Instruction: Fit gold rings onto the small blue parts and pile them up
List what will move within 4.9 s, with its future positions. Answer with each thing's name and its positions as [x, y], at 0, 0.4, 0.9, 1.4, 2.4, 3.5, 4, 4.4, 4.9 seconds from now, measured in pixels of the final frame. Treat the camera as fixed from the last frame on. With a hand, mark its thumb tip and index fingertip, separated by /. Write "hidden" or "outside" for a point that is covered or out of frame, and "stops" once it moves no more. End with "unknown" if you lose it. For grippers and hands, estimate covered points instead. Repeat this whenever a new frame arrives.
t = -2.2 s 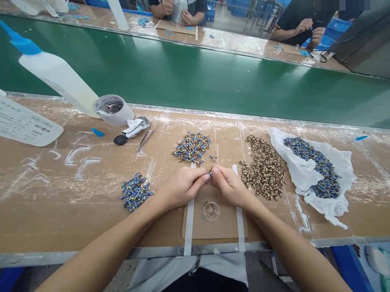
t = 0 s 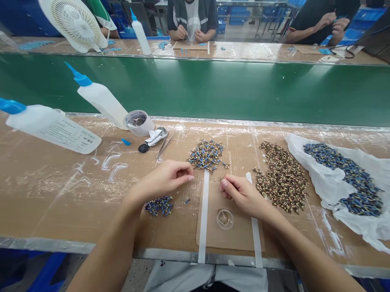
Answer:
small blue part: [188, 200] [194, 194] [202, 186] [209, 179] [214, 190] [221, 194] stops
thin wooden toothpick: [224, 216] [224, 216] [224, 216] [224, 216] [221, 214] [231, 189] [227, 187] stops
left hand: [194, 178]/[191, 182] [187, 199]/[187, 203] [197, 186]/[194, 191] [208, 184]/[210, 180] [215, 192]/[217, 193] [224, 196]/[223, 195] stops
right hand: [221, 181]/[224, 194] [221, 182]/[224, 193] [221, 184]/[225, 195] [222, 193]/[228, 201] [221, 215]/[222, 215] [234, 183]/[238, 185] [230, 182]/[233, 185] [228, 183]/[232, 185] [228, 184]/[231, 187]

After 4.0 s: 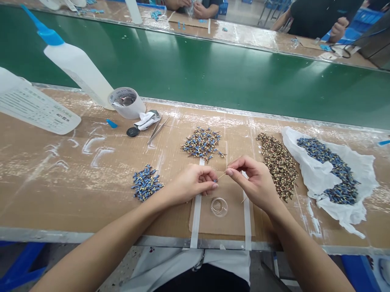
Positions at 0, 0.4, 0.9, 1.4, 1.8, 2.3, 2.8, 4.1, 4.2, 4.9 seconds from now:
small gold ring: hidden hidden hidden hidden hidden hidden hidden [226, 167] [226, 166] [217, 172]
thin wooden toothpick: [222, 176] [221, 177] [220, 179] [220, 179] [222, 181] [220, 203] stops
left hand: [219, 187]/[217, 186] [219, 187]/[217, 187] [219, 187]/[217, 187] [217, 188]/[218, 187] [217, 187]/[217, 188] [215, 187]/[217, 189] [217, 186]/[216, 187] [218, 184]/[216, 185] [218, 183]/[215, 184] [214, 178]/[208, 185]
right hand: [227, 171]/[230, 174] [225, 172]/[228, 175] [224, 173]/[228, 177] [225, 176]/[229, 180] [228, 178]/[233, 181] [226, 204]/[222, 199] [252, 157]/[252, 159] [229, 167]/[227, 167] [228, 167]/[226, 167] [219, 175]/[219, 174]

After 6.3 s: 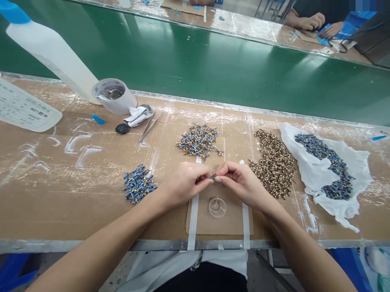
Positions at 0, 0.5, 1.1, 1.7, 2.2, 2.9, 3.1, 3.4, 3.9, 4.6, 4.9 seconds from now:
small blue part: [212, 178] [213, 172] [212, 176] [213, 171] [213, 173] [214, 174] [216, 173] [215, 173] [215, 172] [215, 169] [209, 150]
small gold ring: [214, 175] [216, 168] [214, 174] [215, 168] [215, 169] [215, 170] [218, 171] [218, 171] [215, 171] [218, 167] hidden
left hand: [210, 180]/[205, 185] [212, 177]/[212, 176] [210, 180]/[202, 188] [210, 176]/[207, 183] [212, 178]/[204, 187] [215, 179]/[205, 189] [215, 179]/[206, 188] [215, 178]/[205, 187] [215, 178]/[207, 187] [212, 173]/[203, 183] [206, 149]/[202, 159]
right hand: [215, 180]/[218, 181] [218, 173]/[219, 173] [215, 178]/[220, 180] [216, 170]/[218, 172] [217, 170]/[221, 186] [216, 171]/[221, 186] [219, 168]/[224, 184] [219, 167]/[225, 182] [215, 171]/[223, 184] [222, 165]/[223, 182] [221, 165]/[221, 182]

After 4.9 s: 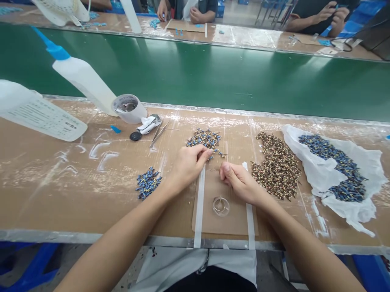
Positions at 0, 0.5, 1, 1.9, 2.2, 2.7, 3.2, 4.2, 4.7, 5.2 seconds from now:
thin wooden toothpick: [221, 204] [221, 204] [221, 204] [221, 204] [221, 204] [221, 204] [219, 203] [223, 199] [223, 176] [223, 178]
small blue part: hidden hidden hidden [161, 165] [171, 168] [190, 174] [209, 179] [216, 179] [218, 181] [218, 181]
left hand: [210, 151]/[206, 161] [158, 172]/[152, 177] [159, 169]/[159, 172] [158, 163]/[163, 168] [165, 166]/[169, 172] [194, 172]/[201, 173] [208, 179]/[214, 181] [218, 182]/[220, 181] [221, 186]/[220, 186] [222, 186]/[221, 186]
right hand: [224, 166]/[224, 182] [225, 167]/[224, 182] [222, 169]/[223, 183] [220, 174]/[227, 185] [220, 174]/[226, 185] [220, 191]/[224, 194] [220, 204]/[223, 205] [225, 196]/[228, 197] [229, 174]/[232, 176] [227, 175]/[231, 178]

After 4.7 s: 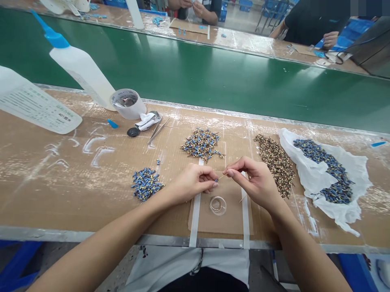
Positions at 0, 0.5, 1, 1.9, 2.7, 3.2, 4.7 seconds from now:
thin wooden toothpick: [221, 176] [221, 177] [220, 178] [220, 180] [219, 201] stops
small blue part: [216, 181] [216, 181] [216, 182] [215, 183] [216, 183] [216, 183] [217, 173]
small gold ring: hidden hidden hidden hidden hidden [248, 166] [220, 169]
left hand: [219, 186]/[218, 185] [219, 186]/[218, 185] [219, 187]/[217, 187] [218, 186]/[215, 188] [217, 186]/[218, 185] [218, 185]/[217, 185] [215, 175]/[215, 179]
right hand: [228, 173]/[230, 175] [226, 174]/[229, 178] [225, 175]/[230, 179] [225, 178]/[231, 183] [250, 165]/[246, 164] [251, 166]/[251, 166] [221, 172]/[221, 173]

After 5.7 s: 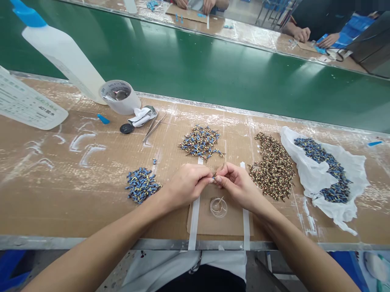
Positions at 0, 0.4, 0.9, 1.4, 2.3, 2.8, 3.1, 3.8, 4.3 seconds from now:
small blue part: [213, 178] [216, 172] [217, 172] [210, 161] [199, 143] hidden hidden hidden hidden
small blue part: [154, 161] [154, 161] [154, 161] [154, 161] [154, 161] [154, 161] [154, 161] [184, 169] [210, 176]
left hand: [211, 178]/[208, 187] [216, 175]/[216, 180] [216, 177]/[209, 187] [216, 179]/[208, 188] [197, 143]/[192, 149] [150, 163]/[149, 164] [146, 163]/[157, 164] [160, 160]/[159, 164] [211, 178]/[213, 180]
right hand: [214, 178]/[220, 181] [220, 170]/[222, 173] [223, 168]/[225, 182] [216, 172]/[224, 183] [221, 167]/[226, 182] [221, 168]/[225, 183] [221, 169]/[225, 182] [223, 173]/[227, 183] [222, 205]/[224, 203]

